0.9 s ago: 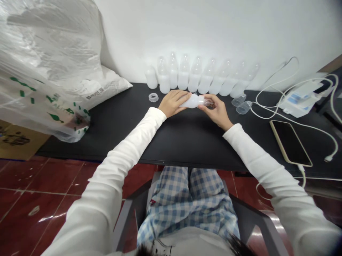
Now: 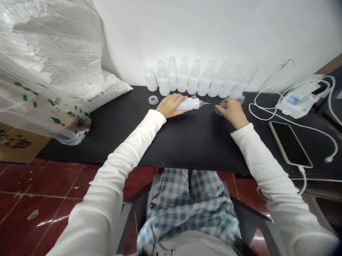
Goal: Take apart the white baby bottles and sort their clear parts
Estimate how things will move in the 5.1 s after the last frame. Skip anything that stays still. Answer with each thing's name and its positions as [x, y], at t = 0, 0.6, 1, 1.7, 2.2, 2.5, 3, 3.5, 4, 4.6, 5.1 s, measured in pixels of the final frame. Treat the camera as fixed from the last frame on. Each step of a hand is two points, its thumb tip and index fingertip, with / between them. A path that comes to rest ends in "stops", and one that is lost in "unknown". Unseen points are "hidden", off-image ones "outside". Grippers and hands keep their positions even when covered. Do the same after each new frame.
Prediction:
white baby bottle: [186, 105] [186, 105] [186, 107] [192, 108] [194, 109] [193, 111] [193, 109] [198, 111] [195, 109] [185, 89] [181, 85]
clear bottle cap: [222, 107] [206, 105] [205, 106] [212, 106] [208, 110] [207, 111] [208, 109] [209, 111] [208, 109] [192, 77] [182, 71]
left hand: [186, 110]/[185, 98] [186, 111]/[185, 98] [186, 114]/[187, 99] [192, 115]/[194, 100] [194, 116]/[195, 105] [193, 117]/[195, 103] [194, 117]/[196, 103] [194, 113]/[200, 102] [194, 115]/[196, 101] [188, 98]/[183, 87] [183, 94]/[177, 84]
right hand: [212, 104]/[219, 104] [200, 110]/[202, 100] [198, 113]/[201, 104] [206, 100]/[205, 103] [208, 98]/[207, 107] [206, 102]/[205, 107] [207, 99]/[205, 106] [209, 104]/[210, 110] [206, 100]/[206, 104] [215, 93]/[206, 103] [202, 107]/[197, 103]

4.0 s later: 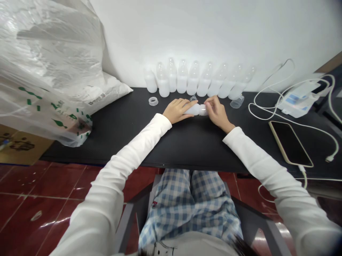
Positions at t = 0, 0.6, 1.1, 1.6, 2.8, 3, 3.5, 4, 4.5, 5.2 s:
white baby bottle: [194, 110] [184, 90] [180, 86] [179, 88] stops
clear bottle cap: [207, 110] [191, 78] [181, 72] stops
translucent screw ring: [153, 101] [153, 101] [153, 101] hidden [186, 101] [190, 106] [193, 103] [193, 107] stops
clear silicone nipple: [193, 98] [193, 98] [193, 98] [193, 99] [194, 106] [193, 106] [194, 106] [193, 109] stops
left hand: [193, 115]/[196, 102] [188, 99]/[182, 88] [183, 95]/[176, 85] [165, 103]/[160, 94] [183, 94]/[183, 100] [191, 98]/[190, 101] [194, 103]/[194, 99] [192, 106]/[192, 104] stops
right hand: [205, 100]/[205, 105] [214, 93]/[205, 103] [201, 107]/[196, 103] [195, 107]/[190, 101] [193, 105]/[192, 102] [192, 106]/[193, 104] [192, 103]/[197, 98] [191, 106]/[196, 107] [190, 106]/[196, 108] [190, 106]/[193, 106]

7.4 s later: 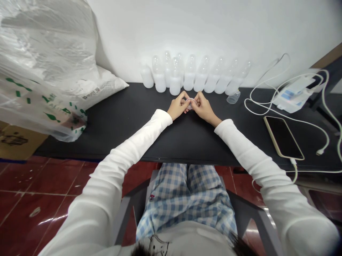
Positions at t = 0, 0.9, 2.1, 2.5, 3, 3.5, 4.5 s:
translucent screw ring: [190, 104] [190, 103] [190, 100] [190, 101] [191, 101] [191, 102] [195, 98]
clear silicone nipple: [190, 105] [190, 104] [190, 101] [190, 102] [191, 102] [191, 103] [195, 99]
left hand: [192, 101]/[189, 101] [189, 103]/[189, 100] [190, 104]/[188, 98] [190, 105]/[189, 99] [190, 98]/[187, 99] [192, 99]/[188, 100] [183, 91]/[183, 93]
right hand: [187, 100]/[194, 103] [187, 101]/[192, 101] [186, 101]/[192, 100] [187, 99]/[191, 100] [187, 101]/[191, 100] [188, 100]/[192, 101] [195, 94]/[197, 94]

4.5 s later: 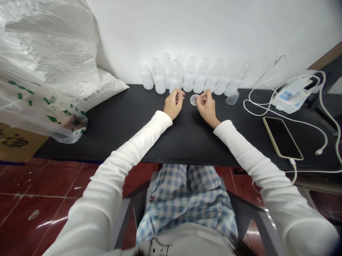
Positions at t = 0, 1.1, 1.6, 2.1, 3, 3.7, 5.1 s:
white baby bottle: [147, 79] [147, 79] [146, 79] [150, 82] [182, 103] [178, 104] [180, 105]
translucent screw ring: [194, 100] [193, 102] [195, 101] [198, 98] [194, 99] [190, 101] [192, 107]
clear silicone nipple: [195, 100] [195, 101] [197, 102] [202, 97] [199, 98] [195, 101] hidden
left hand: [183, 93]/[183, 95] [153, 90]/[141, 77] [151, 88]/[143, 82] [153, 87]/[149, 84] [177, 111]/[179, 99] [176, 95]/[175, 101] [180, 99]/[177, 101]
right hand: [194, 96]/[197, 95] [191, 101]/[197, 99] [194, 105]/[196, 101] [196, 95]/[200, 92] [197, 98]/[199, 91] [191, 107]/[195, 97] [195, 97]/[197, 113]

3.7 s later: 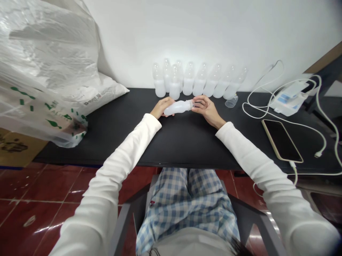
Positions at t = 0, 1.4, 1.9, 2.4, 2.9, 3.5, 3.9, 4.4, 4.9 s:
clear bottle cap: [231, 101] [231, 101] [231, 101] [231, 101] [231, 101] [231, 101] [218, 101] [203, 101] [199, 103]
left hand: [176, 99]/[175, 105] [180, 102]/[177, 104] [178, 98]/[174, 102] [181, 109]/[178, 102] [183, 112]/[184, 100] [182, 111]/[181, 98] [182, 111]/[179, 98] [180, 108]/[177, 96] [180, 111]/[179, 102]
right hand: [191, 110]/[194, 100] [195, 101]/[197, 116] [186, 113]/[188, 104] [190, 108]/[190, 105] [193, 107]/[192, 103] [199, 101]/[197, 95] [223, 101]/[226, 97] [201, 98]/[200, 95] [194, 107]/[195, 100]

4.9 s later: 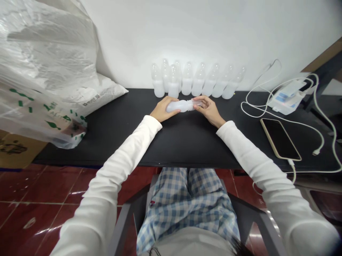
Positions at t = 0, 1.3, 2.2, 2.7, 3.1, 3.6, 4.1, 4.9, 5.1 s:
white baby bottle: [179, 106] [181, 113] [154, 86] [142, 85] [148, 84] stops
clear bottle cap: [198, 103] [193, 113] [154, 67] [137, 71] [143, 69] stops
translucent screw ring: [191, 105] [191, 113] [154, 76] [139, 79] [146, 76] stops
left hand: [180, 111]/[178, 101] [177, 100]/[175, 110] [159, 92]/[149, 85] [147, 92]/[141, 88] [149, 96]/[147, 88] [170, 101]/[175, 100] [179, 109]/[183, 109] [176, 102]/[177, 98] [174, 96]/[166, 87]
right hand: [193, 106]/[194, 100] [192, 106]/[189, 109] [199, 100]/[197, 97] [195, 106]/[192, 104] [193, 108]/[191, 108] [193, 109]/[189, 111] stops

